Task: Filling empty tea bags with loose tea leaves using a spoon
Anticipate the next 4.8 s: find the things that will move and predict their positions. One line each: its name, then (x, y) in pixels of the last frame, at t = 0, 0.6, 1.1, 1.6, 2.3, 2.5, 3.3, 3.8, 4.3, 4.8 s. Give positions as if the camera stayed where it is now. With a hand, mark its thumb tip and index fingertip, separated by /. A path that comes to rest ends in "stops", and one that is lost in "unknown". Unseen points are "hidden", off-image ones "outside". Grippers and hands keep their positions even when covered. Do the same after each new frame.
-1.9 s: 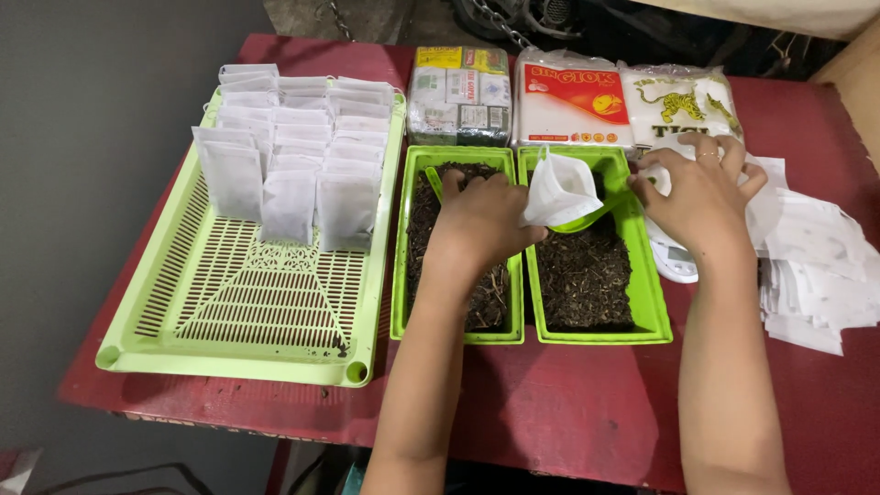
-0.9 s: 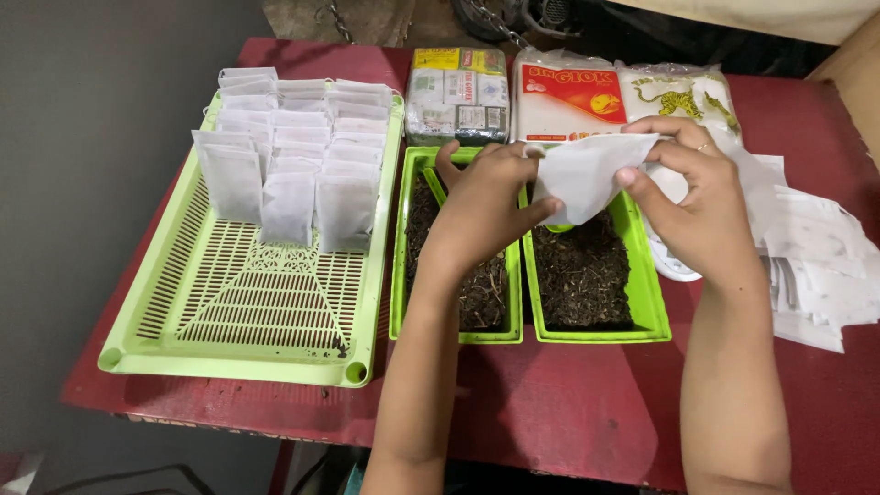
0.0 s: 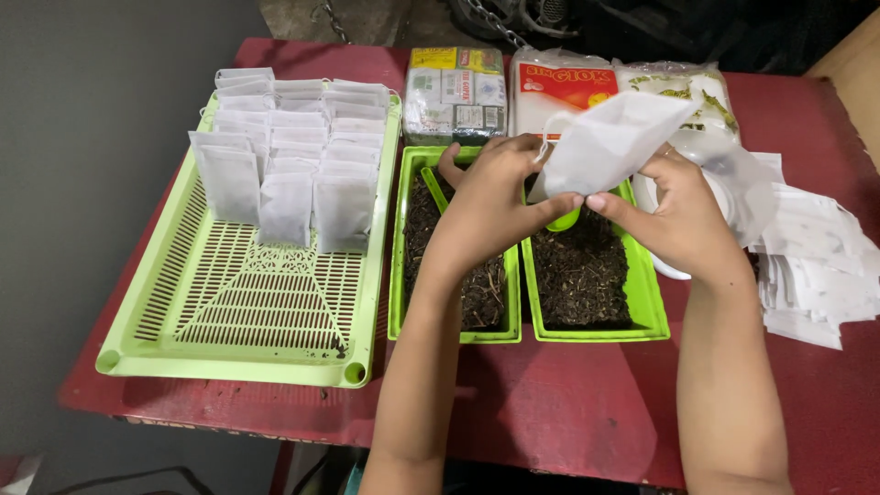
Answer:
white drawstring tea bag: (605, 144) (611, 126) (602, 139) (606, 171) (603, 191) (602, 197) (582, 215) (593, 190) (585, 218) (579, 193)
left hand: (582, 199)/(536, 204) (575, 200)/(570, 196) (596, 209)/(578, 188) (573, 229)/(541, 211) (588, 183)/(566, 181) (603, 196)/(574, 175) (582, 190)/(581, 181) (585, 191)/(565, 179) (590, 193)/(588, 185) (571, 165)/(567, 172)
right hand: (592, 198)/(592, 174) (597, 189)/(601, 174) (592, 202)/(596, 186) (620, 174)/(624, 166) (613, 175)/(619, 166) (609, 178)/(625, 172) (607, 191)/(592, 175) (617, 173)/(625, 164) (606, 183)/(608, 173) (622, 178)/(620, 155)

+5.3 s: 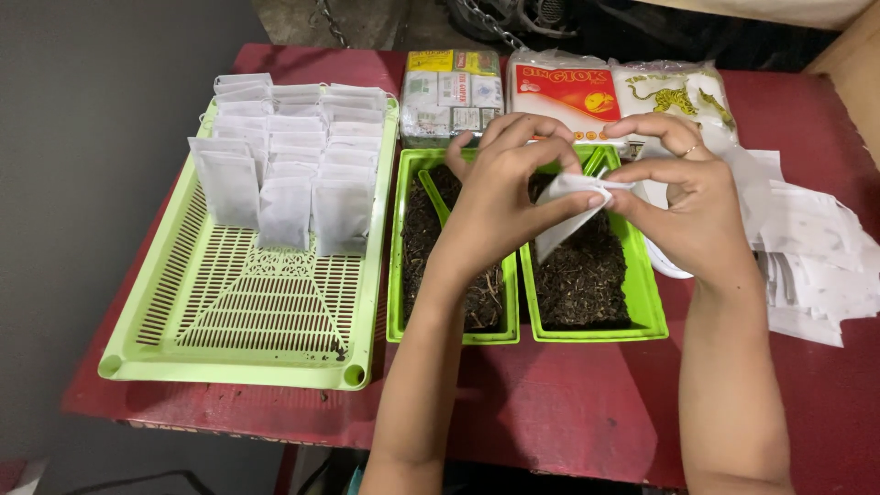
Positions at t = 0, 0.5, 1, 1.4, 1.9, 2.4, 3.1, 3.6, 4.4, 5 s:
white drawstring tea bag: (571, 210) (570, 215) (601, 190) (582, 171) (578, 171) (578, 176) (580, 176) (580, 178) (561, 177) (551, 181)
green plastic spoon: (565, 213) (565, 213) (565, 213) (565, 213) (565, 213) (574, 213) hidden hidden (595, 208) (629, 177)
left hand: (602, 201)/(573, 183) (582, 185)/(573, 192) (596, 245)/(579, 194) (550, 224)/(529, 190) (535, 219)/(526, 186) (541, 220)/(527, 187) (545, 220)/(530, 193) (546, 223)/(529, 195) (530, 222)/(514, 185) (516, 217)/(503, 200)
right hand: (597, 193)/(603, 185) (602, 181)/(603, 177) (650, 176)/(646, 156) (638, 145)/(620, 129) (621, 198)/(619, 161) (630, 202)/(628, 169) (629, 208)/(619, 183) (633, 203)/(613, 185) (616, 184)/(613, 173) (665, 137)/(661, 149)

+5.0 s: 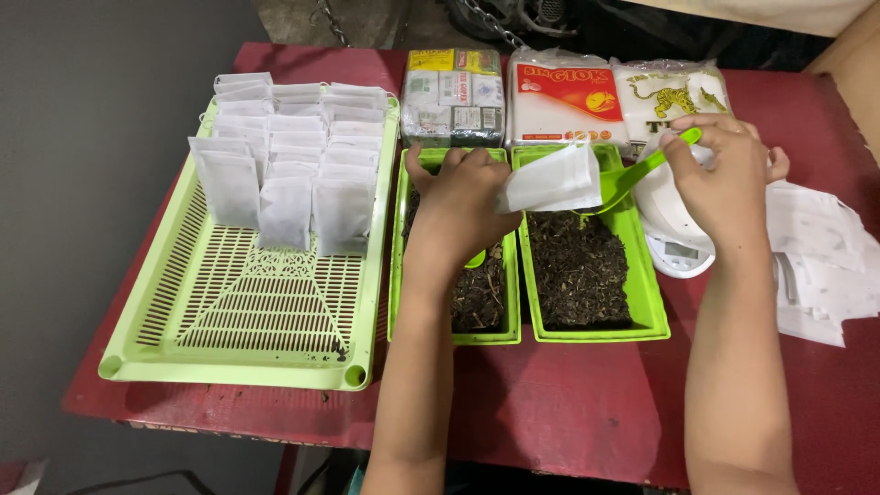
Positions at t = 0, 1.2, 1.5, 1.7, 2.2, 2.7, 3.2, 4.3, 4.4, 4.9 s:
white drawstring tea bag: (553, 180) (568, 200) (565, 189) (553, 178) (562, 173) (560, 175) (554, 183) (565, 218) (561, 211) (548, 204)
green plastic spoon: (633, 176) (652, 172) (654, 160) (707, 119) (612, 188) (600, 200) (630, 186) (654, 168) (688, 147) (613, 173)
left hand: (517, 216)/(504, 200) (552, 247)/(539, 219) (551, 235)/(539, 211) (537, 224)/(521, 207) (542, 223)/(516, 207) (543, 223)/(518, 210) (534, 226)/(509, 218) (550, 257)/(540, 244) (544, 250)/(529, 237) (528, 239)/(506, 231)
right hand: (667, 136)/(663, 148) (694, 182)/(673, 160) (718, 198)/(696, 155) (807, 142)/(787, 131) (621, 149)/(640, 165) (616, 181)/(620, 174) (650, 153)/(650, 158) (719, 195)/(693, 160) (770, 167)/(738, 139) (614, 152)/(627, 166)

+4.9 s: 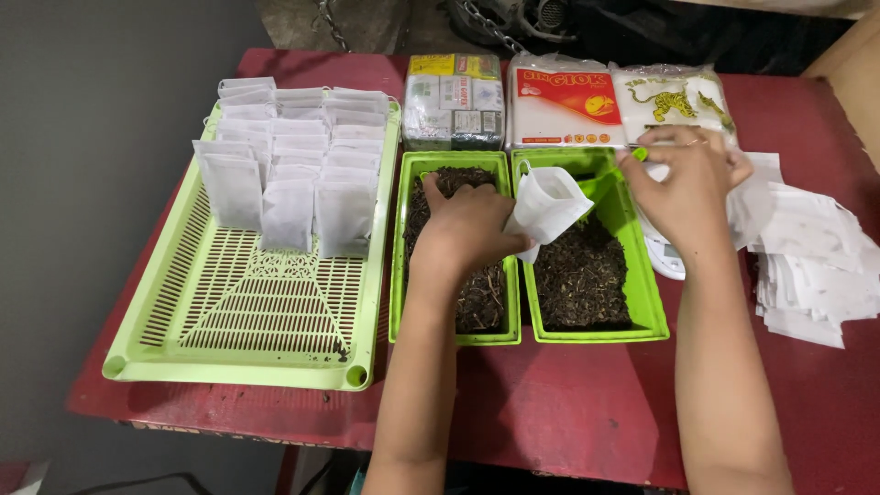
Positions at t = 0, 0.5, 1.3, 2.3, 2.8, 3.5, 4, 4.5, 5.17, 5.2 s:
white drawstring tea bag: (547, 206) (547, 204) (587, 164) (610, 154) (617, 172) (617, 176) (616, 168) (616, 158) (577, 152) (575, 152)
green plastic spoon: (612, 176) (609, 220) (600, 223) stops
left hand: (528, 241)/(506, 233) (529, 240)/(505, 230) (564, 223)/(552, 187) (592, 215)/(565, 196) (593, 230)/(574, 207) (600, 233)/(585, 211) (583, 190)/(570, 201) (587, 190)/(570, 197) (541, 166)/(537, 166) (539, 164)/(537, 164)
right hand: (613, 155)/(625, 169) (634, 189)/(645, 203) (602, 184)/(599, 195) (604, 184)/(610, 167) (591, 200)/(588, 155) (589, 196)/(599, 148) (615, 169)/(613, 166) (601, 185)/(603, 168) (603, 165)/(603, 167) (601, 166)/(605, 168)

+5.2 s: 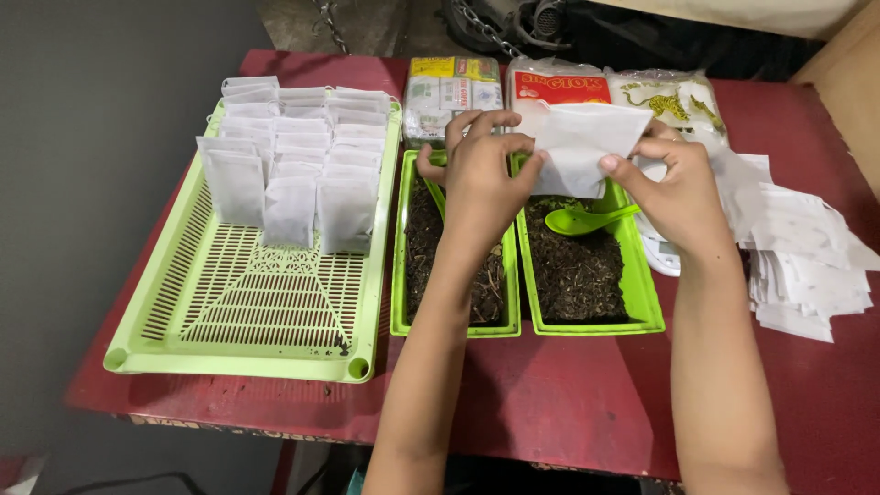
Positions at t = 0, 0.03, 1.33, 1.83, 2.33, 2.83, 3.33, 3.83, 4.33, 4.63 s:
white drawstring tea bag: (577, 146) (575, 146) (713, 128) (733, 140) (708, 146) (708, 146) (708, 146) (704, 147) (718, 157) (716, 143)
left hand: (543, 159)/(538, 159) (540, 157)/(538, 158) (670, 130)/(672, 133) (698, 140)/(700, 141) (670, 139)/(674, 140) (644, 127)/(647, 133) (683, 118)/(662, 113) (695, 108)/(676, 113) (684, 147)/(680, 145) (679, 135)/(676, 130)
right hand: (602, 158)/(602, 161) (601, 159)/(604, 162) (739, 143)/(744, 138) (756, 159)/(758, 152) (747, 170)/(744, 162) (791, 166)/(783, 170) (765, 151)/(759, 150) (737, 146)/(738, 136) (741, 169)/(750, 172) (749, 150)/(761, 147)

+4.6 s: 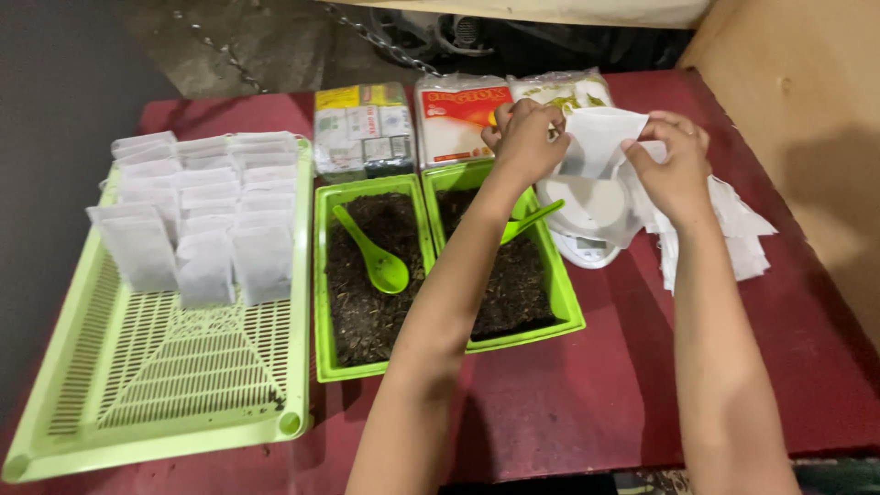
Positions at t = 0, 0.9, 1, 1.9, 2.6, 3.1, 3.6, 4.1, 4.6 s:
white drawstring tea bag: (598, 142) (311, 171) (248, 188) (120, 281) (126, 275) stops
left hand: (565, 138)/(562, 133) (268, 175)/(264, 172) (201, 195)/(199, 194) (65, 288)/(52, 290) (129, 256)/(75, 238) (325, 181)/(324, 178) (554, 162)/(553, 160) (666, 185)/(662, 179) (655, 224)/(663, 198)
right hand: (628, 144)/(637, 139) (340, 166)/(345, 155) (287, 180)/(289, 168) (146, 273)/(147, 268) (168, 268)/(160, 255) (349, 194)/(344, 186) (586, 148)/(577, 143) (694, 174)/(690, 169) (689, 202)/(672, 197)

